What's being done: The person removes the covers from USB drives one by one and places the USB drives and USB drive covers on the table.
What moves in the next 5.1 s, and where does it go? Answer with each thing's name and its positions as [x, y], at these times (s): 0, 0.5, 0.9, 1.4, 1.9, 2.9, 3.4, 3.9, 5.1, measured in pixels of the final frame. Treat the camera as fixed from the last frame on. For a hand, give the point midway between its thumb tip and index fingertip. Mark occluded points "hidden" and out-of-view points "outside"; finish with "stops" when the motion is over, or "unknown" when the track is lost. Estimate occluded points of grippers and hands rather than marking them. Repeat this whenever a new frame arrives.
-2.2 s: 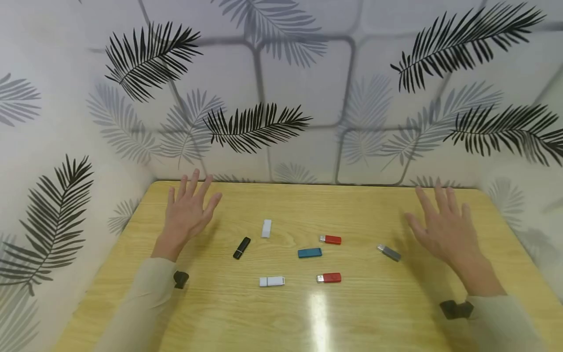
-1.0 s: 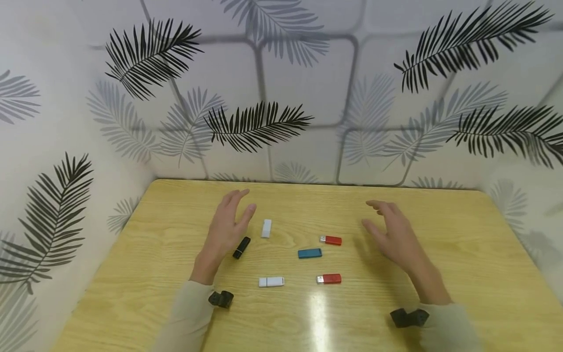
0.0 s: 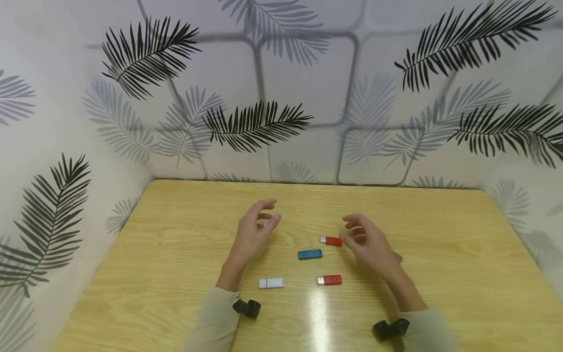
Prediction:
red USB drive: [333, 241] [333, 241] [332, 242] [330, 244] [324, 243] [322, 236] [323, 235] [323, 237] [339, 227]
clear USB cap: [323, 240] [323, 240] [322, 239] [319, 242] [313, 240] [310, 235] [311, 233] [310, 235] [285, 223]
left hand: [281, 206] [291, 218] [300, 228] [308, 233] [315, 237] [313, 232] [313, 231] [312, 232] [287, 221]
right hand: [339, 223] [334, 235] [332, 240] [328, 241] [323, 240] [321, 234] [323, 234] [322, 236] [337, 226]

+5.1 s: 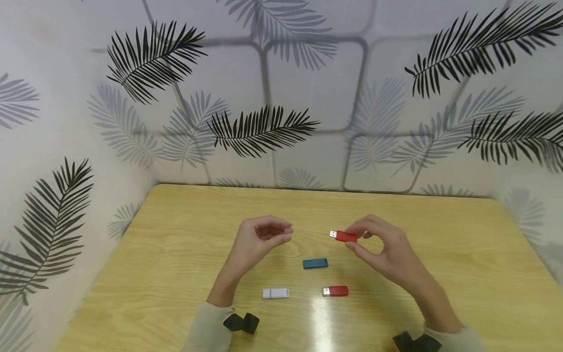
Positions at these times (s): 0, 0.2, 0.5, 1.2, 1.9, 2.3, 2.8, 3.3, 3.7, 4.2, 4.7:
red USB drive: [345, 237] [343, 236] [340, 233] [339, 216] [334, 212] [331, 211] stops
clear USB cap: [289, 231] [292, 232] [294, 229] [301, 215] [304, 210] stops
left hand: [292, 228] [294, 228] [296, 225] [303, 212] [306, 205] [306, 205] [308, 205] [308, 205] [305, 205] [305, 210] [300, 216]
right hand: [343, 235] [342, 234] [340, 231] [337, 215] [333, 210] [329, 208] [327, 206] [328, 206] [331, 206] [334, 210] [333, 219]

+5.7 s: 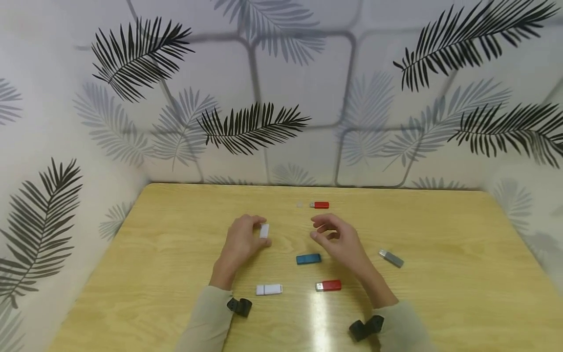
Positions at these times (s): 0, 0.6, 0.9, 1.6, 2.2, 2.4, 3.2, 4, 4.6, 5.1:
white USB drive: [265, 230] [273, 234] [280, 234] [297, 243] [305, 238] [308, 238] [312, 237] [311, 239] [331, 228] [332, 227]
white USB cap: [264, 237] [264, 237] [269, 235] [287, 242] [294, 237] [295, 237] [299, 236] [298, 239] [279, 225] [284, 227]
left hand: [271, 226] [272, 231] [276, 231] [290, 238] [298, 235] [299, 234] [302, 234] [301, 236] [283, 221] [288, 224]
right hand: [311, 222] [299, 231] [294, 236] [300, 239] [306, 236] [306, 235] [309, 236] [310, 238] [331, 227] [331, 226]

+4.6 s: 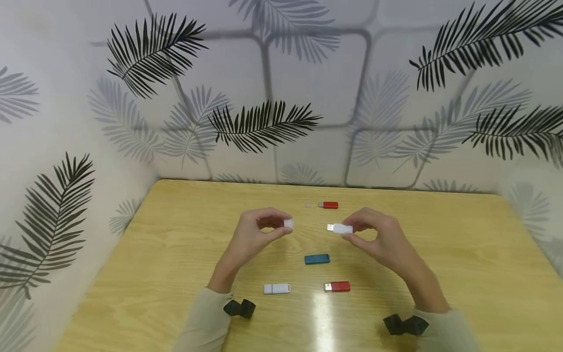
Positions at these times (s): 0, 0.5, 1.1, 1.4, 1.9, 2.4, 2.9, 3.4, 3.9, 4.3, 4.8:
white USB drive: [341, 229] [341, 228] [342, 227] [341, 227] [338, 221] [335, 218] [331, 215] stops
white USB cap: [289, 224] [293, 226] [295, 231] [293, 226] [297, 217] [303, 213] stops
left hand: [292, 220] [297, 223] [297, 228] [296, 222] [300, 213] [304, 210] [307, 209] [308, 209] [308, 209] [307, 209] [303, 211]
right hand: [341, 227] [341, 227] [341, 225] [341, 224] [337, 219] [334, 215] [330, 212] [330, 212] [330, 211] [334, 209] [337, 211]

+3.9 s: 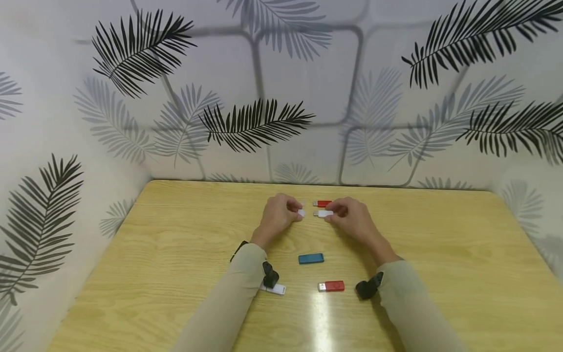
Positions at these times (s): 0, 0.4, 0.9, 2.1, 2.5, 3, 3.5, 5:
gray USB drive: hidden hidden hidden [397, 257] [397, 257] [396, 258] [396, 260] [365, 246]
clear USB cap: hidden hidden hidden hidden [386, 254] [387, 253] [386, 255] [353, 243]
left hand: [302, 209] [302, 208] [297, 211] [320, 227] [328, 231] [344, 237] [359, 244] [352, 239]
right hand: [325, 210] [329, 208] [332, 210] [364, 235] [377, 244] [386, 251] [387, 255] [359, 242]

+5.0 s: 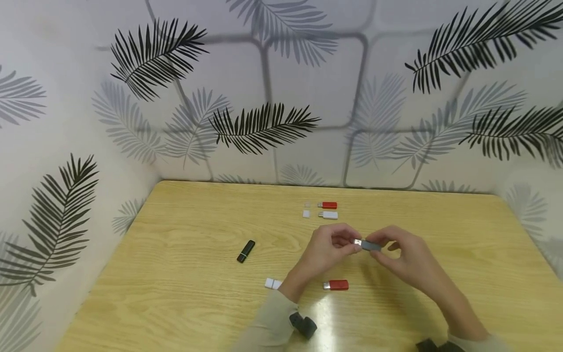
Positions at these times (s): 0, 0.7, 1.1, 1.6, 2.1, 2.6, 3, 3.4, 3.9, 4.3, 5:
gray USB drive: [369, 245] [355, 233] [347, 229] [336, 223] [332, 222] [330, 222] [330, 223] [329, 223] [331, 223] [331, 223] [348, 216]
clear USB cap: [357, 242] [343, 230] [335, 227] [324, 222] [319, 220] [318, 221] [317, 222] [317, 222] [318, 222] [318, 222] [299, 211]
left hand: [356, 239] [344, 228] [335, 224] [325, 220] [321, 218] [319, 219] [319, 220] [319, 220] [319, 221] [320, 220] [300, 208]
right hand: [364, 242] [351, 230] [344, 227] [335, 222] [332, 221] [331, 221] [330, 222] [330, 222] [330, 222] [331, 222] [347, 216]

